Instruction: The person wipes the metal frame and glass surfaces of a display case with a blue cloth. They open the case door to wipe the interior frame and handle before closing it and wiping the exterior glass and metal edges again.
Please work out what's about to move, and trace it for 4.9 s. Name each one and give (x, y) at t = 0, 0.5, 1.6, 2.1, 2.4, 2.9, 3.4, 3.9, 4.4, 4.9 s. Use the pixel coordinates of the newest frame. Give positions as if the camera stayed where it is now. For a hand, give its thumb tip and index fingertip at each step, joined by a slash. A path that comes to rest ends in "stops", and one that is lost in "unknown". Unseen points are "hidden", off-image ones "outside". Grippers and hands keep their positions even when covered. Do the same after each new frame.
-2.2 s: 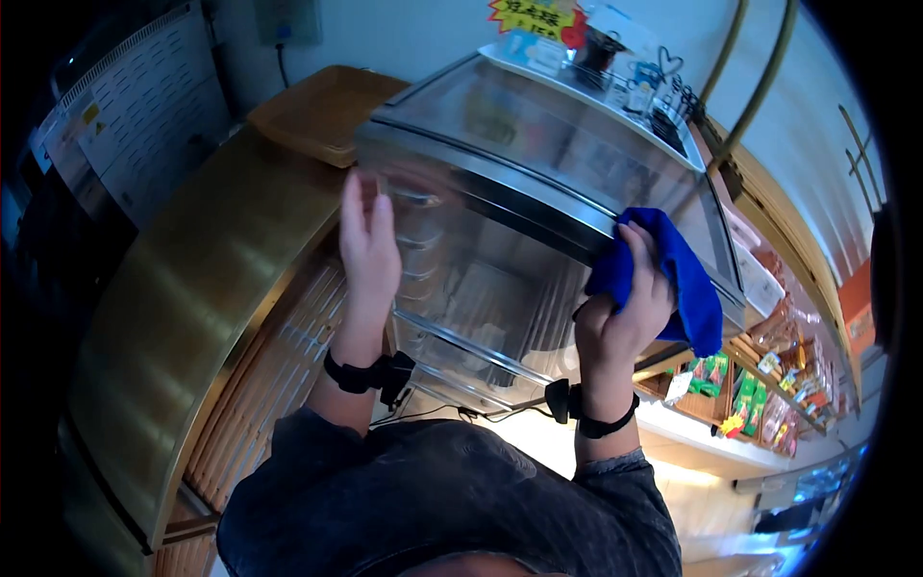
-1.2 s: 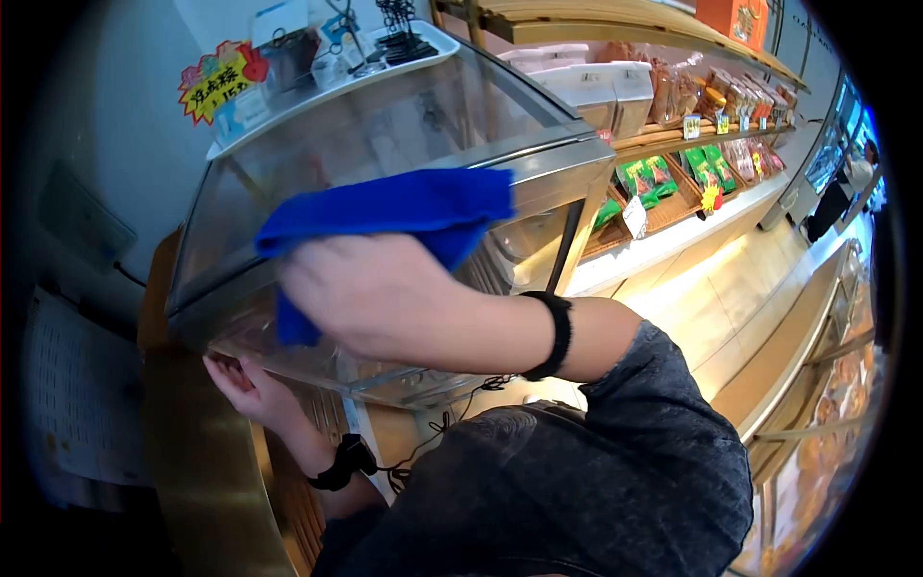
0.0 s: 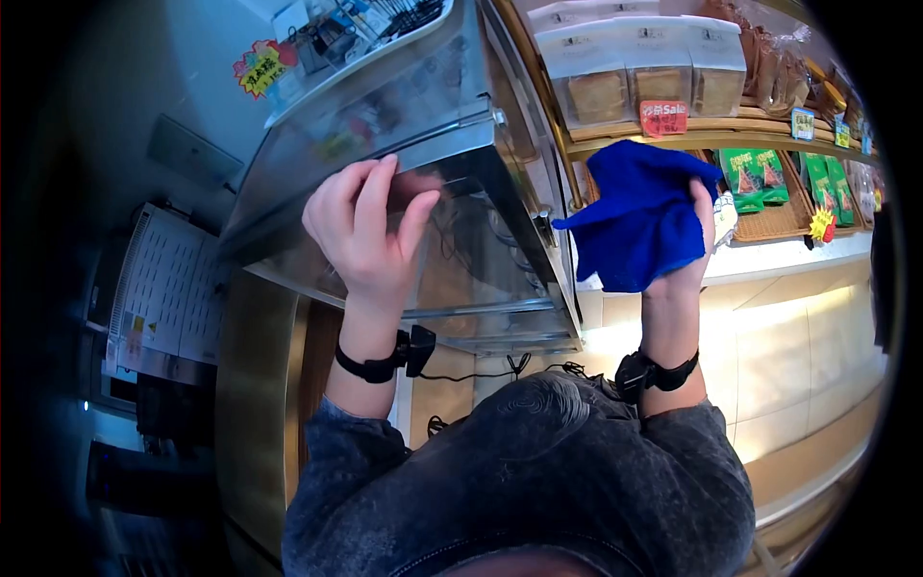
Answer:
blue cleaning cloth: (637, 213) (500, 242) (367, 256) (429, 337) (448, 299) (536, 228) (570, 296) (557, 279) (560, 324) (556, 338)
left hand: (431, 186)/(390, 155) (297, 208)/(289, 198) (314, 300)/(285, 283) (367, 335)/(347, 310) (385, 340)/(367, 319) (417, 335)/(393, 314) (458, 334)/(446, 315) (479, 333)/(474, 314) (479, 346)/(474, 330) (480, 365)/(477, 354)
right hand: (693, 175)/(660, 148) (486, 258)/(494, 173) (355, 252)/(312, 222) (412, 354)/(402, 323) (434, 310)/(422, 280) (519, 241)/(565, 202) (547, 311)/(568, 283) (530, 296)/(552, 265) (562, 326)/(567, 313) (564, 305)/(556, 315)

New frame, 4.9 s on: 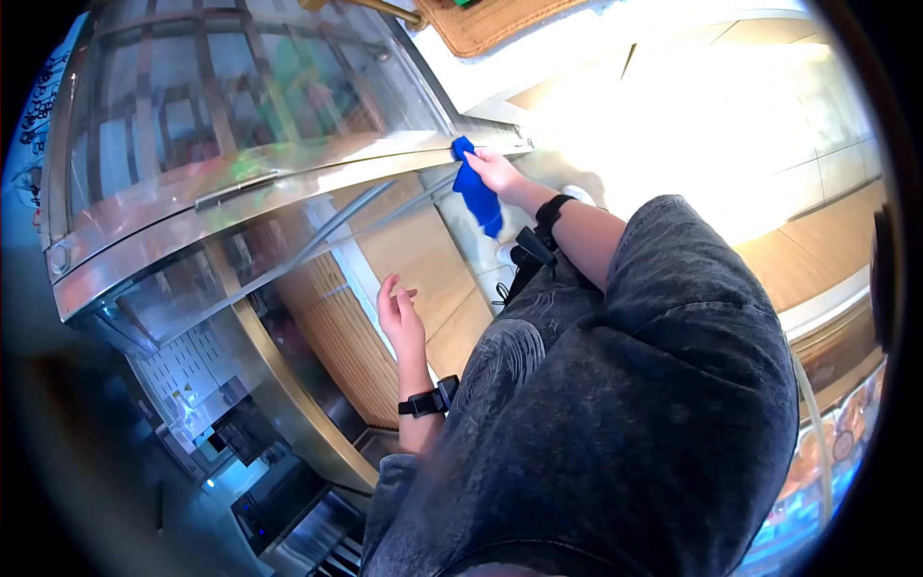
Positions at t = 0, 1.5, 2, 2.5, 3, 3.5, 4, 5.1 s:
blue cleaning cloth: (476, 190) (498, 177) (518, 125) (509, 129) (527, 134) (528, 143) (516, 169) (343, 340)
left hand: (401, 285)/(393, 270) (311, 351)/(305, 341) (398, 393)/(397, 388) (503, 357)/(513, 348) (487, 352)/(497, 341) (483, 342)/(496, 336) (448, 356)/(454, 352) (325, 370)/(331, 359)
right hand: (464, 149)/(462, 163) (493, 157)/(494, 162) (519, 103)/(511, 103) (484, 90)/(495, 109) (507, 112)/(515, 119) (516, 130)/(518, 130) (511, 163)/(506, 156) (347, 308)/(334, 307)

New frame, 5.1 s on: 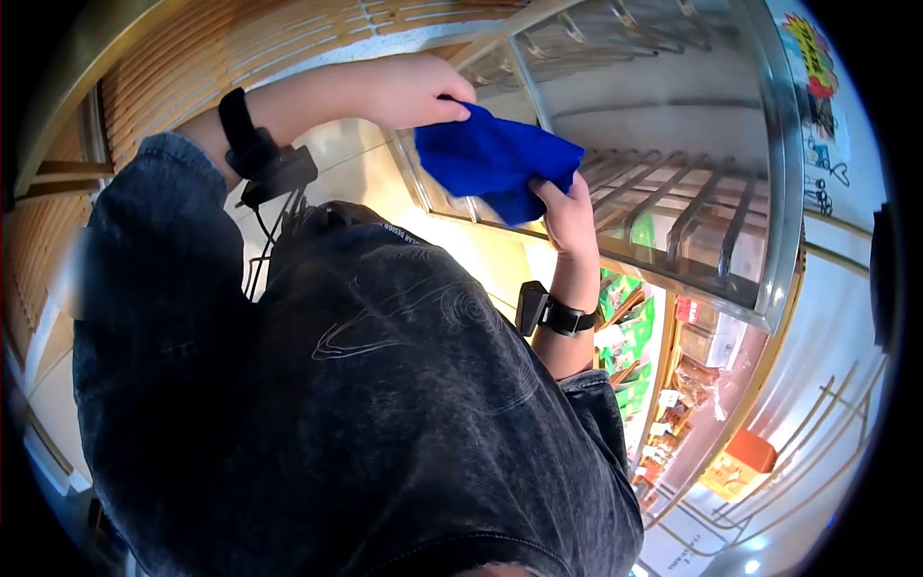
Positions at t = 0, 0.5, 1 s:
blue cleaning cloth: (495, 162) (544, 169) (563, 214)
left hand: (465, 114)/(456, 115) (548, 136)/(543, 127) (535, 162)/(529, 160)
right hand: (530, 184)/(524, 157) (580, 193)/(569, 181) (606, 227)/(598, 204)

